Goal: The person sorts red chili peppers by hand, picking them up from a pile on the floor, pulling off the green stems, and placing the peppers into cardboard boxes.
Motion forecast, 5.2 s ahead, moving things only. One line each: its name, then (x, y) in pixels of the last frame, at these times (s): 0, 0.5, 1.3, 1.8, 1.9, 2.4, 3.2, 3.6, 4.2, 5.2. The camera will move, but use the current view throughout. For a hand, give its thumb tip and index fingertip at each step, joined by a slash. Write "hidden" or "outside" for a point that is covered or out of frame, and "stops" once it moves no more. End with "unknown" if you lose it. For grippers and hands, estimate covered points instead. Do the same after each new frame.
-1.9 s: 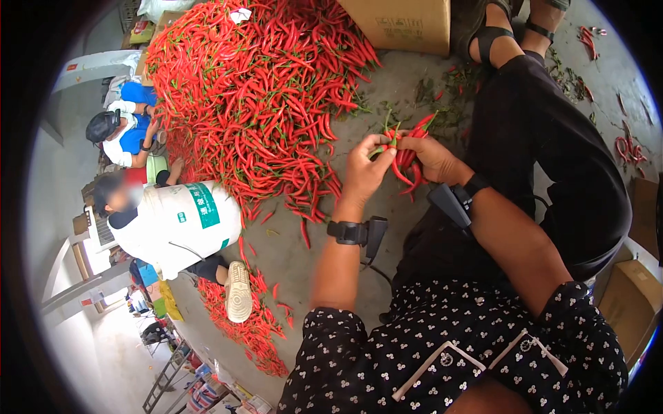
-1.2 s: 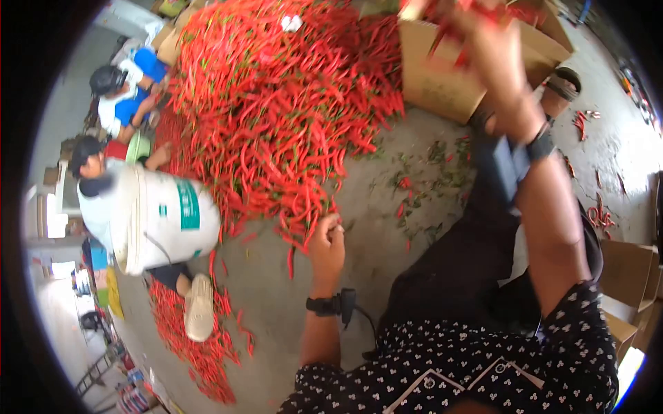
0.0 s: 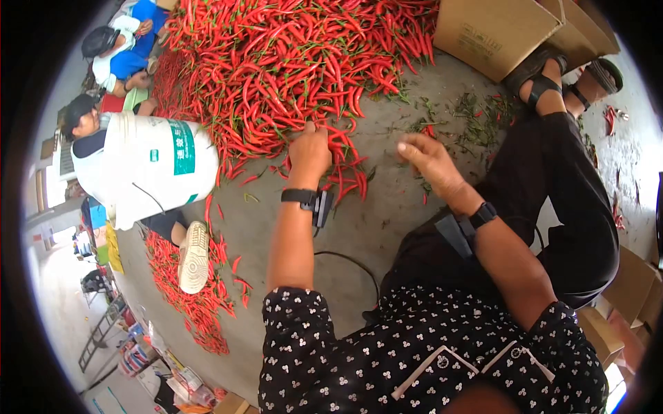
bunch of red chili peppers: hidden (382, 137) (461, 134) (447, 146) (434, 146) (440, 150) (435, 154) (440, 154) stops
left hand: (325, 147)/(321, 137) (385, 124)/(388, 128) (412, 203)/(412, 191) (403, 145)/(395, 148) (418, 152)/(410, 154) (360, 136)/(347, 135) (393, 154)/(381, 140) (372, 166)/(368, 142) (363, 177)/(358, 166) (425, 133)/(415, 139)
right hand: (398, 146)/(397, 143) (421, 136)/(405, 139) (450, 123)/(450, 127) (436, 137)/(430, 139) (424, 141)/(420, 143) (438, 134)/(428, 135) (427, 147)/(420, 148) (431, 145)/(426, 143) (435, 143)/(430, 144) (436, 143)/(426, 143)

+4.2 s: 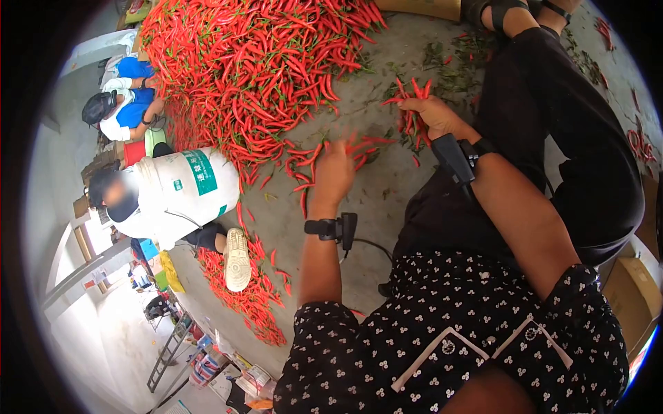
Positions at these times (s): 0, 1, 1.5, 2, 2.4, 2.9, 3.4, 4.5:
bunch of red chili peppers: (412, 114) (407, 117) (412, 86) hidden hidden hidden hidden hidden
bunch of red chili peppers: hidden hidden hidden hidden (406, 81) (388, 131) (402, 119) (401, 135)
left hand: (348, 155)/(341, 146) (385, 98)/(382, 106) (368, 116)/(363, 106) unknown
right hand: (401, 103)/(398, 106) (393, 104)/(388, 106) (399, 82)/(396, 80) unknown

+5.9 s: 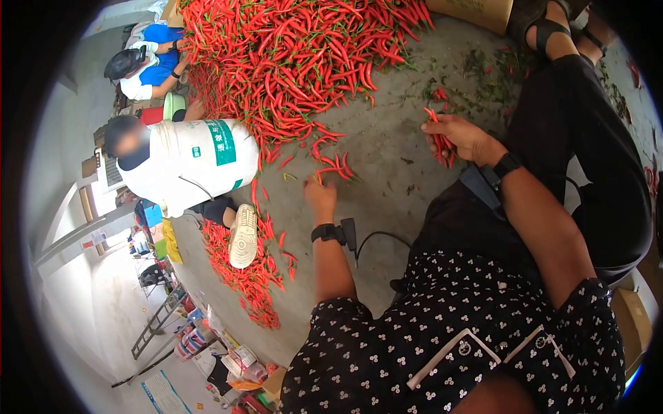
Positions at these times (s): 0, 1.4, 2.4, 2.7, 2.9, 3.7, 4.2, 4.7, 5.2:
bunch of red chili peppers: (440, 140) (441, 141) (440, 128) (439, 134) (436, 135) (435, 143) (437, 138) (437, 140) (440, 125)
red chili pepper: hidden hidden hidden hidden (341, 164) (341, 164) (337, 171) (350, 165) (407, 118)
left hand: (328, 175)/(318, 172) (367, 153)/(355, 162) (327, 139)/(320, 140) (354, 146)/(351, 148) (394, 132)/(388, 132) (410, 134)/(413, 129) (349, 168)/(337, 171) (362, 166)/(356, 166) (424, 115)/(418, 115)
right hand: (423, 128)/(428, 132) (424, 130)/(429, 133) (429, 124)/(426, 122) (428, 128)/(426, 130) (424, 130)/(421, 132) (421, 135)/(418, 133) (425, 135)/(422, 133) (424, 138)/(420, 136) (429, 122)/(425, 115)

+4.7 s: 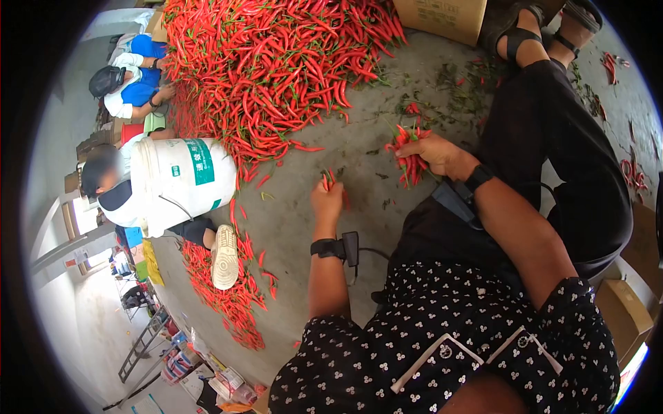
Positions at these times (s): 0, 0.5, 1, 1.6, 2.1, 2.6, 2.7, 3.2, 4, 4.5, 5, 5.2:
bunch of red chili peppers: (410, 154) (413, 139) hidden hidden hidden hidden hidden hidden hidden hidden hidden hidden
handful of red chili peppers: hidden hidden hidden hidden (253, 89) (250, 139) (201, 153) hidden hidden hidden hidden hidden
red chili pepper: (326, 182) (380, 134) (284, 162) (274, 116) hidden hidden hidden hidden hidden hidden hidden hidden
left hand: (338, 183)/(332, 183) (397, 130)/(391, 130) (302, 150)/(304, 149) (293, 114)/(296, 126) (263, 93)/(260, 89) (222, 137)/(231, 132) (179, 156)/(188, 148) (191, 124)/(195, 125) (335, 142)/(321, 119) (295, 132)/(277, 118) (402, 151)/(408, 136) (358, 165)/(360, 149)
right hand: (397, 152)/(394, 150) (402, 136)/(398, 130) unknown

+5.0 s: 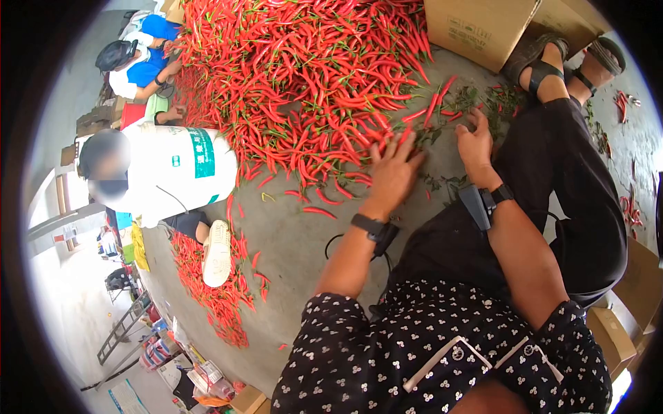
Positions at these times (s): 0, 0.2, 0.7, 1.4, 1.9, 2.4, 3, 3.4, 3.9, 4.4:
left hand: (415, 170)/(422, 155) (369, 179)/(373, 163) (348, 125)/(345, 117) (355, 134)/(352, 130) (423, 90)/(415, 79) (403, 127)/(395, 103) (351, 119)/(344, 111) (403, 131)/(405, 112) (342, 168)/(326, 148) (280, 158)/(265, 153)
right hand: (458, 126)/(468, 112) (467, 123)/(484, 108) (457, 129)/(459, 118) (439, 138)/(438, 133) (456, 125)/(446, 123) (448, 128)/(442, 127) (448, 132)/(444, 132) (449, 132)/(445, 130) (446, 140)/(440, 142) (436, 147)/(427, 146)

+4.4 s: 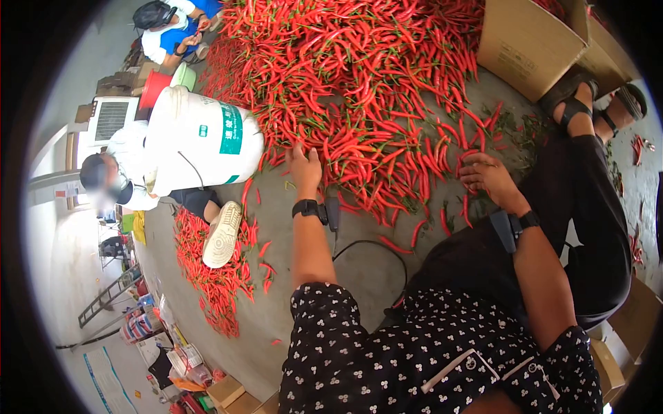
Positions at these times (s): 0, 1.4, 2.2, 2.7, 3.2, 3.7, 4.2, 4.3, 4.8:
left hand: (315, 148)/(299, 141) (400, 55)/(388, 15) (413, 132)/(416, 109) (331, 143)/(318, 129) (423, 157)/(415, 131) (377, 152)/(365, 133) (341, 202)/(328, 184) (361, 196)/(350, 175) (428, 176)/(431, 173)
right hand: (474, 162)/(466, 160) (472, 160)/(464, 159) (476, 153)/(469, 152) (488, 155)/(480, 151) (483, 154)/(473, 153) (482, 160)/(474, 154) (482, 147)/(465, 154) (477, 147)/(457, 156) (450, 181)/(437, 171)

